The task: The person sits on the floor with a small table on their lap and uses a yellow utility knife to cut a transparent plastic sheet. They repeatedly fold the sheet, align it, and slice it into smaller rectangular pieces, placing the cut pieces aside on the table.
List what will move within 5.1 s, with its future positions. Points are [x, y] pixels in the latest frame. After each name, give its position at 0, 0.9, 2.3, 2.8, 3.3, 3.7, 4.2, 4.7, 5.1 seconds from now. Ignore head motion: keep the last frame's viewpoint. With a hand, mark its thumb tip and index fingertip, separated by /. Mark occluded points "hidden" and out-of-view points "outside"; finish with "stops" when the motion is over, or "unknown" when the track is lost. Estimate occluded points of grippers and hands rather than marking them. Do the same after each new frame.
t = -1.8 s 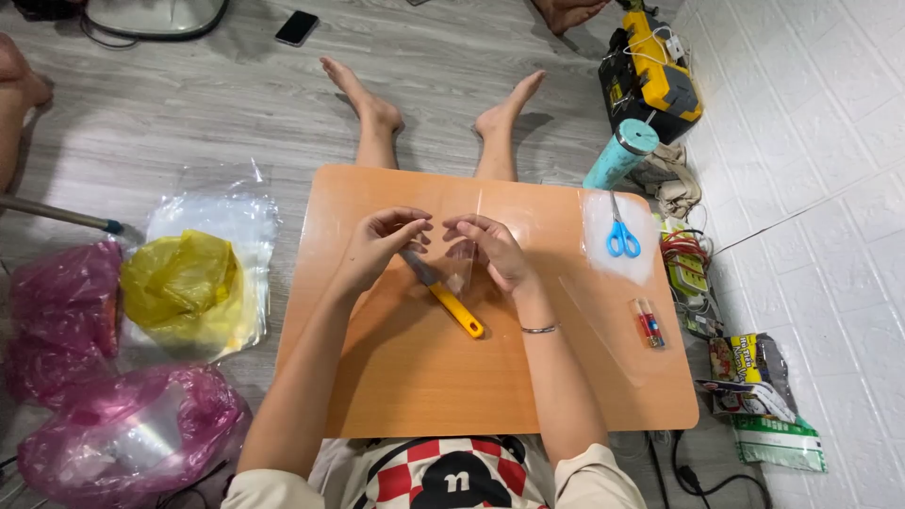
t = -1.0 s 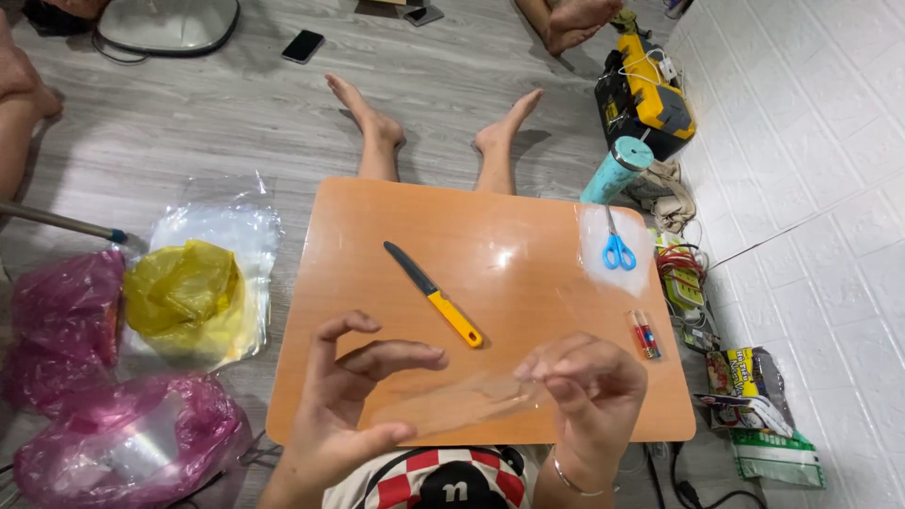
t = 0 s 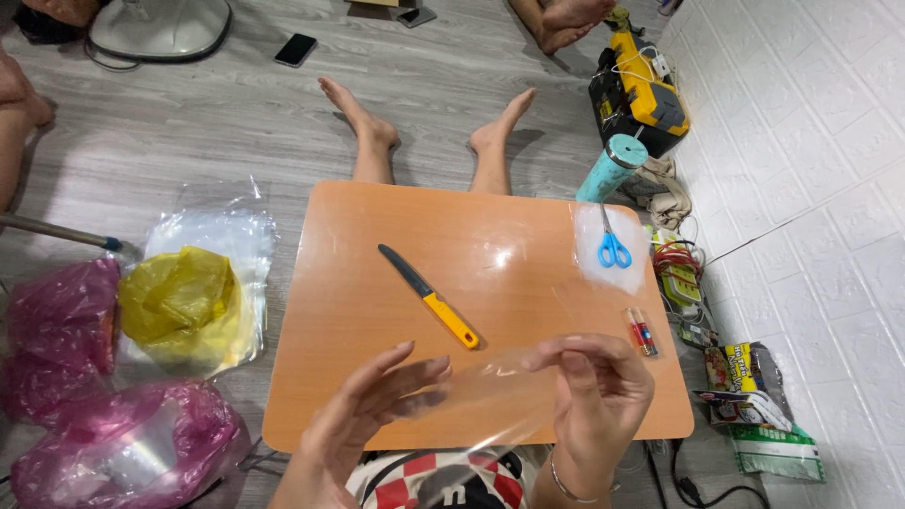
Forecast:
transparent plastic sheet: [474, 407] [474, 418] [466, 414] [461, 416] [466, 405] [468, 409] [482, 332] [438, 307] [413, 315]
left hand: outside/[412, 349] [382, 446]/[382, 415] [365, 433]/[358, 416] [358, 438]/[352, 417] [363, 442]/[368, 418] [457, 429]/[457, 394] [435, 338]/[448, 321] [408, 304]/[423, 296] [360, 300]/[368, 288]
right hand: [569, 357]/[573, 344] [572, 397]/[572, 384] [566, 397]/[565, 389] [562, 395]/[558, 390] [569, 391]/[573, 377] [572, 398]/[576, 387] [477, 423]/[465, 303] [457, 325]/[456, 319] [452, 329]/[459, 324]

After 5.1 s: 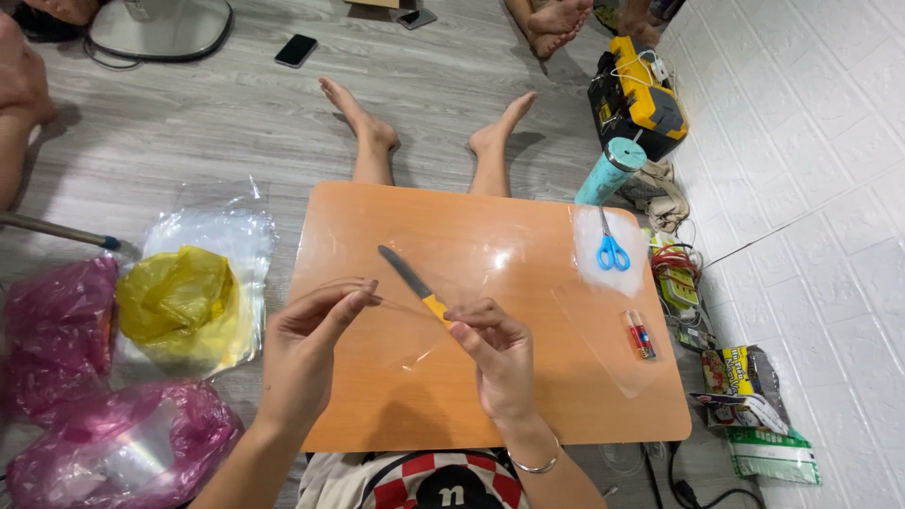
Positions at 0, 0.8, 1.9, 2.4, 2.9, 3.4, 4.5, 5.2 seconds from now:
transparent plastic sheet: [413, 318] [429, 370] [442, 466] [425, 406] [425, 430] [429, 438] [439, 430] [458, 379]
left hand: [360, 304]/[368, 291] [442, 366]/[433, 349] [389, 447]/[376, 440] [352, 384]/[348, 384] [416, 416]/[405, 427] [414, 421]/[407, 433] [378, 404]/[372, 419] [366, 369]/[370, 372]
right hand: [452, 332]/[459, 327] [449, 352]/[456, 354] [489, 448]/[502, 447] [525, 394]/[536, 395] [429, 437]/[441, 414] [448, 430]/[449, 429] [515, 441]/[520, 441] [568, 366]/[565, 370]

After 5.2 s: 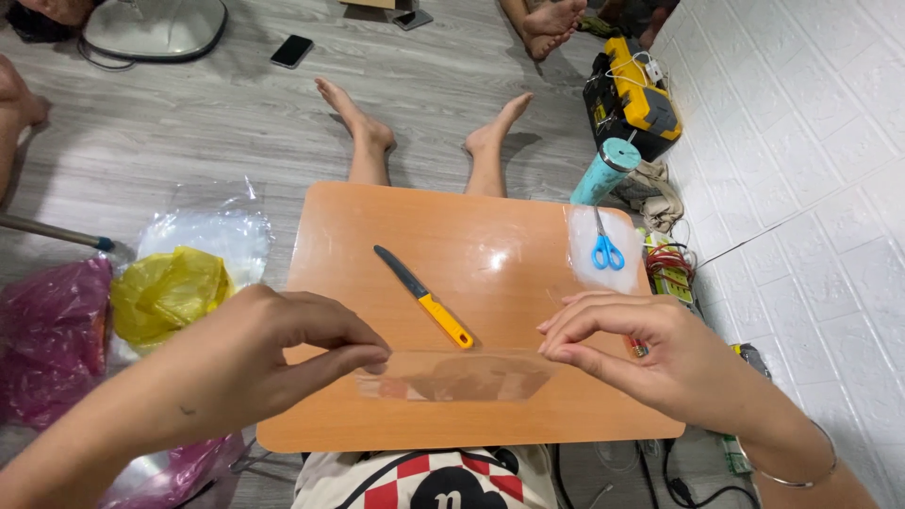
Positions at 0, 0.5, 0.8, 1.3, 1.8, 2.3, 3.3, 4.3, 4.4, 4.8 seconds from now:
yellow-handled knife: [424, 297] [424, 297] [424, 297] [424, 297] [424, 297] [424, 297] [426, 304] [475, 421] stops
transparent plastic sheet: [455, 376] [454, 382] [464, 413] [502, 428] [510, 418] [465, 392] [365, 330] stops
left hand: [365, 365]/[369, 369] [333, 395]/[351, 393] [451, 425]/[450, 380] [490, 421]/[487, 416] [464, 416]/[454, 414] [377, 392]/[380, 393] [381, 283]/[382, 282] [375, 391]/[370, 360] [369, 380]/[368, 365] [366, 369]/[362, 367]
right hand: [564, 363]/[561, 368] [561, 380]/[546, 376] [496, 401]/[497, 394] [507, 403]/[515, 405] [545, 383]/[562, 385] [553, 346]/[557, 348] [441, 329]/[451, 303] [514, 443]/[509, 427] stops

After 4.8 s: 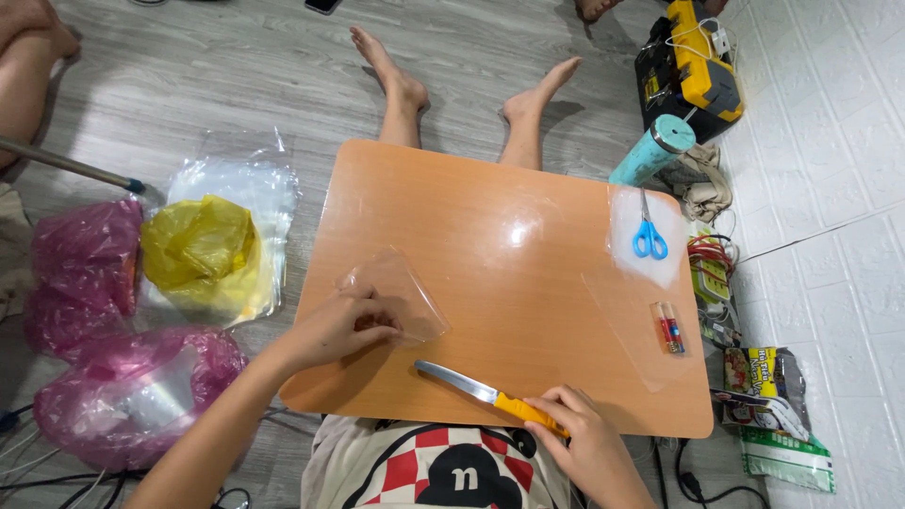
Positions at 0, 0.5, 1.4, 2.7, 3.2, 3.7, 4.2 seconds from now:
yellow-handled knife: [496, 399] [521, 391] [468, 364] [474, 354] [476, 354] [485, 361] [470, 350]
left hand: [392, 335]/[388, 333] [395, 335]/[384, 340] [421, 310]/[406, 268] [442, 327]/[404, 267] [444, 335]/[405, 265] stops
right hand: [531, 424]/[528, 407] [558, 420]/[556, 404] [496, 400]/[499, 381] [497, 396]/[503, 372] [498, 395]/[505, 372] [507, 398]/[513, 378] [496, 389]/[502, 369]

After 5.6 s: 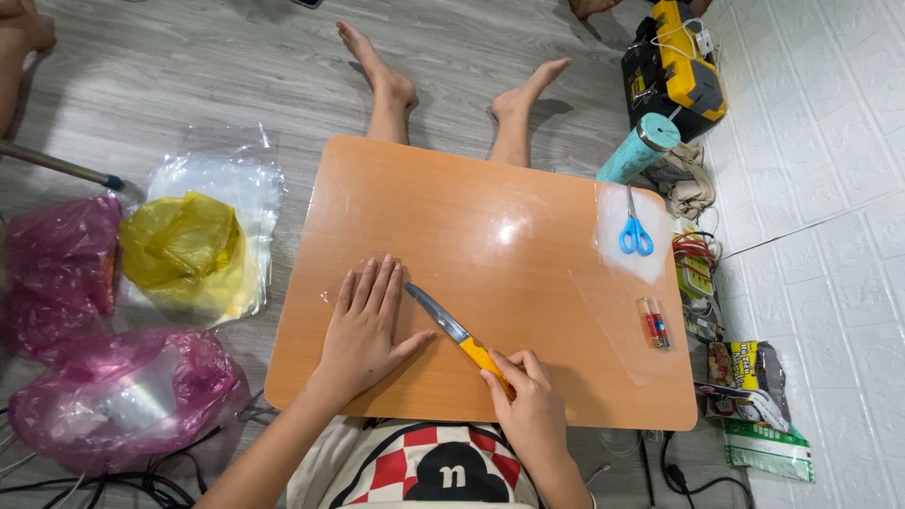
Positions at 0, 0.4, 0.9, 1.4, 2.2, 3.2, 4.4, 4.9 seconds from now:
yellow-handled knife: [465, 341] [441, 324] [455, 331] [429, 309] [414, 285] [445, 253] stops
transparent plastic sheet: [379, 298] [380, 298] [382, 298] [380, 299] [382, 298] [390, 299] [739, 291] [709, 251]
blue-handled scissors: [633, 229] [633, 229] [633, 229] [633, 229] [633, 229] [633, 229] [630, 219] [620, 217]
left hand: [434, 334]/[395, 264] [434, 335]/[393, 265] [435, 336]/[394, 264] [434, 335]/[393, 264] [436, 332]/[398, 266] [430, 335]/[392, 266] [636, 256]/[635, 240] [621, 245]/[620, 229]
right hand: [487, 376]/[494, 357] [460, 359]/[466, 340] [476, 366]/[482, 346] [450, 342]/[456, 322] [433, 315]/[441, 298] [410, 304]/[422, 290] [749, 328]/[752, 332] [725, 269]/[727, 268]

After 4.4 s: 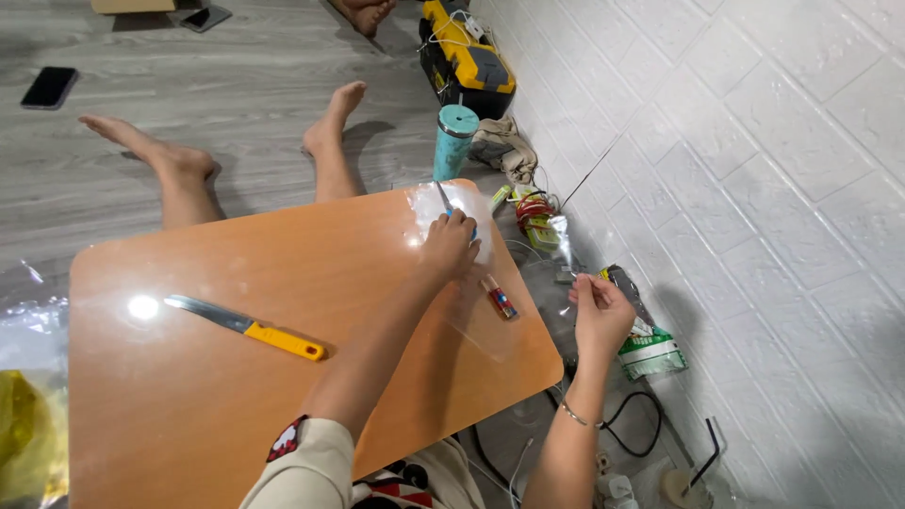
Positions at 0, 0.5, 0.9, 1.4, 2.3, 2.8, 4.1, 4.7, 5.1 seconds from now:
transparent plastic sheet: [561, 247] [525, 220] [454, 223] [446, 224] hidden hidden hidden hidden hidden
transparent plastic sheet: [484, 314] [484, 314] [484, 314] [484, 314] [344, 431] [263, 465] outside outside outside
blue-handled scissors: [451, 213] [442, 214] [436, 180] [454, 209] [420, 235] stops
left hand: [477, 243]/[471, 228] [464, 236]/[456, 222] [440, 196]/[429, 183] [470, 236]/[463, 214] [354, 505]/[363, 470] outside outside outside outside
right hand: [581, 278]/[587, 280] [543, 231]/[547, 230] [483, 212]/[488, 212] [514, 269]/[528, 273] [454, 357]/[460, 325] outside/[288, 490] outside/[280, 495] outside outside

